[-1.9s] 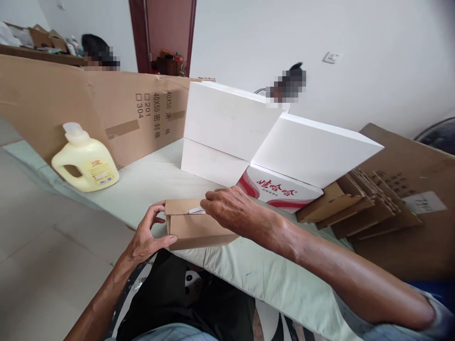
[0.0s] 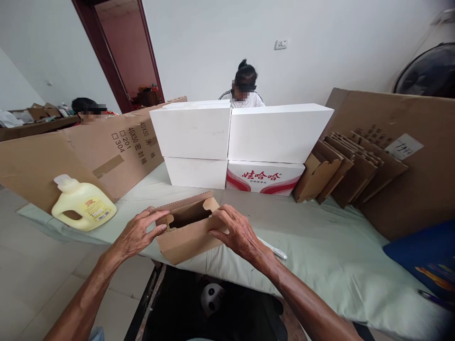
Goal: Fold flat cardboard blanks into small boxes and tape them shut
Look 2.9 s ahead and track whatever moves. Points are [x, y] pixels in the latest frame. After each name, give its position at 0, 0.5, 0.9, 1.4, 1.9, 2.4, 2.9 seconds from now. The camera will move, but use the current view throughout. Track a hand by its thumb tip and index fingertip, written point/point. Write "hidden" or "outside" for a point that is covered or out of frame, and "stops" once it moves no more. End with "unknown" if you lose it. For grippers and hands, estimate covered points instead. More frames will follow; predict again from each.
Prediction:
left hand: [166, 223]/[170, 212] [173, 220]/[175, 214] [173, 222]/[179, 218] [173, 225]/[179, 217] [164, 253]/[166, 212] [165, 246]/[157, 211] [166, 245]/[157, 209]
right hand: [211, 227]/[212, 219] [212, 230]/[213, 224] [209, 228]/[211, 221] [210, 229]/[214, 224] [211, 227]/[212, 222] [210, 233]/[207, 228] [216, 227]/[219, 206]

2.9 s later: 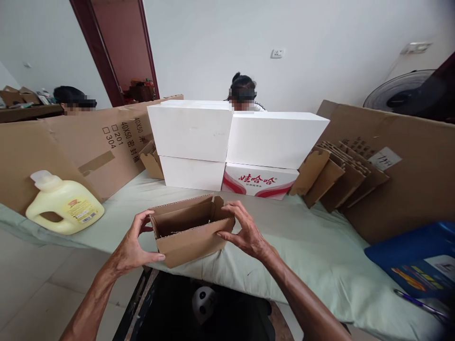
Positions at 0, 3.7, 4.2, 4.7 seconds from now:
small brown cardboard box: [192, 232] [325, 190] [325, 189] hidden
stack of flattened cardboard boxes: [338, 177] [313, 179] [313, 180] [316, 182]
right hand: [217, 233]/[220, 210] [327, 205]/[330, 201] [323, 207]/[330, 204] [305, 226]/[302, 225]

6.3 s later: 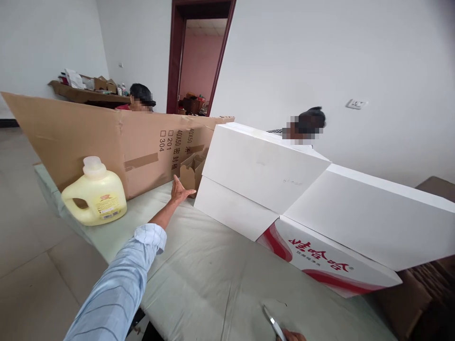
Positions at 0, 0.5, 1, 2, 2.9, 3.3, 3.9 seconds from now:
white utility knife: [275, 326] [275, 326] [275, 326] [275, 326] outside [273, 305] [252, 301]
small brown cardboard box: [192, 172] [186, 177] [169, 221] outside outside outside outside
strip of clear tape: hidden hidden hidden outside [259, 340] stops
left hand: [195, 189]/[177, 175] [184, 185]/[165, 169] [162, 236]/[135, 208] [191, 263]/[186, 262] [198, 335]/[191, 268] [199, 340]/[193, 270] outside/[197, 271]

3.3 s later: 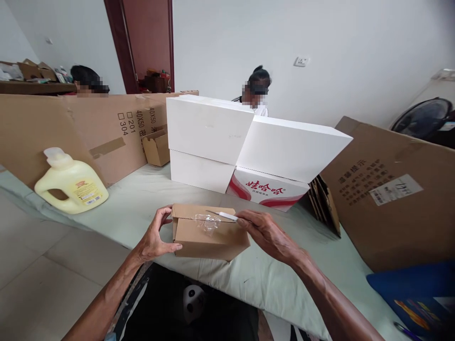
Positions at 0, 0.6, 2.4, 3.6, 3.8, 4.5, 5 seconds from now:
white utility knife: [229, 217] [217, 219] [270, 214] [282, 272] stops
strip of clear tape: [208, 223] [208, 223] [208, 223] [214, 223] [199, 198] [152, 218] [123, 220]
left hand: [181, 244]/[172, 212] [185, 245]/[175, 212] [181, 242]/[173, 211] [204, 217]/[200, 226] [198, 198]/[191, 203] [150, 209]/[152, 216] [132, 213]/[131, 209]
right hand: [239, 217]/[237, 226] [219, 214]/[227, 228] [276, 218]/[275, 222] [222, 244]/[228, 224] [221, 244]/[226, 226] [226, 238]/[231, 216] [226, 235]/[229, 215]

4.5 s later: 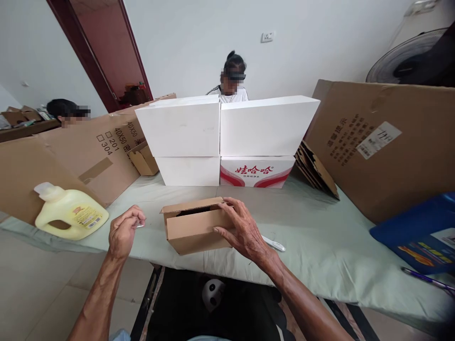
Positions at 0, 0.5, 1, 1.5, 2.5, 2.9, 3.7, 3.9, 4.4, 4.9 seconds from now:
small brown cardboard box: [198, 226] [197, 226] [198, 225] [197, 226] [198, 226] [202, 225] [197, 229] [205, 228] [197, 228] outside
strip of clear tape: [139, 224] [117, 232] [108, 245] hidden hidden hidden hidden hidden hidden hidden
left hand: [138, 217]/[142, 223] [124, 225]/[125, 221] [111, 241]/[114, 237] [95, 253]/[99, 258] [147, 227]/[156, 222] [175, 246]/[178, 206] [173, 257]/[175, 217] [178, 240]/[165, 210] unknown
right hand: [216, 226]/[216, 205] [215, 224]/[214, 204] [216, 223]/[214, 202] [215, 223]/[213, 201] [217, 216]/[218, 198] [225, 225]/[225, 216] [219, 243]/[228, 240] [228, 229]/[237, 220] [237, 248]/[241, 247] [403, 198]/[386, 220]

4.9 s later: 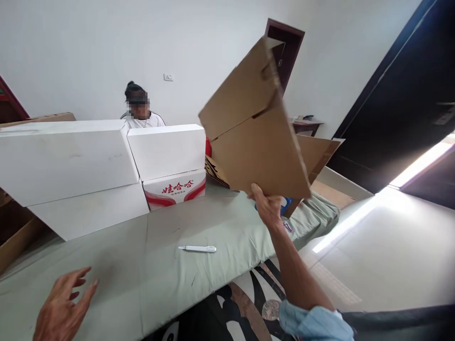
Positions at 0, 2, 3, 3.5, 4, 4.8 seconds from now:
white utility knife: [198, 249] [198, 249] [198, 249] [198, 249] [191, 244] [160, 246]
small brown cardboard box: [16, 237] [16, 237] [79, 258] [112, 269] [116, 277] [125, 301]
left hand: [99, 282]/[95, 273] [13, 247]/outside unknown
right hand: [249, 183]/[248, 199] [198, 253]/[197, 243] [157, 284]/[156, 241] [151, 266]/[149, 241] [197, 243]/[198, 247] [150, 261]/[155, 253]

